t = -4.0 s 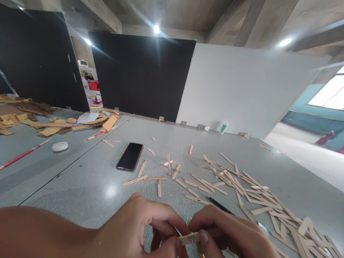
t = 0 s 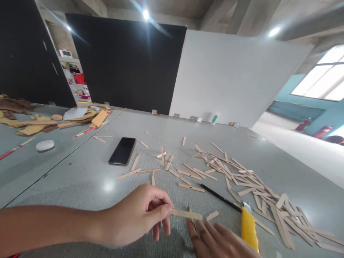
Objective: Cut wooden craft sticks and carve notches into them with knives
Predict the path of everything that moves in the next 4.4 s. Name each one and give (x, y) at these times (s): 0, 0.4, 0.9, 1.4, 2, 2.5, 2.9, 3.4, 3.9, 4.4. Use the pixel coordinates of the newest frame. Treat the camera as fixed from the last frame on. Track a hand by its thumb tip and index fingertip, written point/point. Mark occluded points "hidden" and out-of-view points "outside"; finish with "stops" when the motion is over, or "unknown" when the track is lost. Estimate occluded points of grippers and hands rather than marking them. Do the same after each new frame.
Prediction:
slim gold craft knife: hidden hidden hidden hidden (216, 249) (204, 253) (207, 256) (207, 256) (212, 255) (214, 246)
notched wooden craft stick: (184, 214) (179, 223) (175, 222) (176, 223) (175, 224) (175, 224) (175, 225) (176, 224) (177, 222) (182, 220)
left hand: (177, 207)/(171, 222) (176, 219)/(168, 229) (173, 219)/(167, 232) (171, 218)/(167, 230) (172, 217)/(167, 232) (173, 218)/(166, 234) (172, 219)/(167, 236) (174, 220)/(168, 237) (173, 219)/(167, 234) (174, 216)/(170, 228)

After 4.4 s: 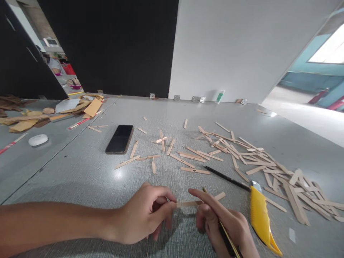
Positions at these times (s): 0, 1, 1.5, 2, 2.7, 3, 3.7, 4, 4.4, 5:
slim gold craft knife: (223, 231) (240, 221) (231, 222) (223, 224) (230, 210) (230, 207) (229, 218) (227, 224) (225, 225) (225, 221)
notched wooden craft stick: (186, 204) (188, 208) (195, 233) (183, 219) (182, 214) (185, 218) (184, 217) (185, 219) (185, 221) (186, 221)
left hand: (177, 202)/(174, 213) (180, 206)/(184, 206) (199, 245)/(202, 242) (173, 213)/(171, 223) (159, 207)/(168, 203) outside/(193, 234) outside/(198, 229) outside/(199, 231) outside/(197, 229) outside/(198, 229)
right hand: (203, 203)/(188, 195) (212, 207)/(197, 215) unknown

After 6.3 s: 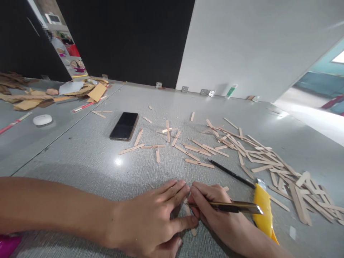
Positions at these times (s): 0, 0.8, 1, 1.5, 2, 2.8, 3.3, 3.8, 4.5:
slim gold craft knife: (226, 207) (225, 206) (228, 207) (237, 232) (234, 220) (232, 230) (228, 208) (219, 191) (215, 192)
left hand: (181, 243)/(198, 219) (178, 242)/(198, 218) (175, 240)/(199, 218) (173, 240)/(200, 217) (173, 239)/(199, 216) (182, 246)/(201, 218) (182, 245)/(199, 221) (179, 244)/(200, 223) (179, 244)/(199, 224)
right hand: (189, 191)/(199, 212) (190, 187)/(200, 210) (195, 186)/(201, 211) (190, 202)/(202, 221) (193, 190)/(201, 214) (191, 195)/(199, 217) (187, 191)/(200, 213) (186, 192)/(197, 207) (187, 196)/(196, 212)

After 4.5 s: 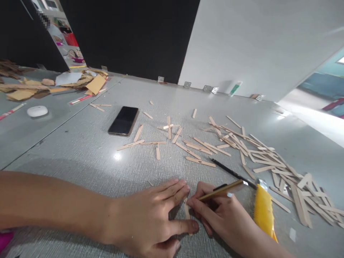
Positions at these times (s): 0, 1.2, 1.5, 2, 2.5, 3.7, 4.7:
slim gold craft knife: (217, 193) (216, 192) (213, 188) (216, 192) (236, 226) (235, 215) (228, 211)
left hand: (178, 244)/(198, 224) (172, 242)/(200, 222) (172, 240)/(200, 223) (176, 240)/(199, 225) (178, 236)/(194, 225) (178, 241)/(196, 227) (177, 245)/(197, 224)
right hand: (187, 196)/(196, 212) (187, 193)/(198, 214) (187, 189)/(202, 219) (190, 189)/(202, 210) (195, 194)/(200, 213) (190, 191)/(200, 213) (189, 191)/(197, 210)

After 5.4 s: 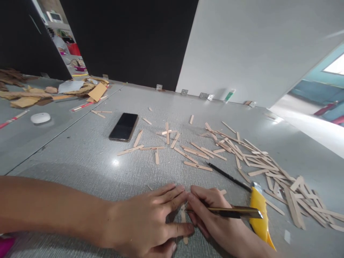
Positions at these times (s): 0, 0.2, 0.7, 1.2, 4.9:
slim gold craft knife: (225, 212) (225, 216) (225, 211) (225, 219) (203, 209)
notched wooden craft stick: (183, 216) (183, 216) (183, 216) (183, 215) (171, 250)
large yellow utility knife: (259, 214) (259, 214) (259, 214) (259, 214) (272, 225)
left hand: (176, 247)/(195, 227) (176, 247)/(195, 228) (177, 248)/(194, 229) (176, 247)/(195, 228) (165, 224)/(163, 225)
right hand: (183, 193)/(197, 215) (185, 196)/(195, 215) (184, 194)/(199, 216) (186, 195)/(199, 216) (282, 212)/(256, 200)

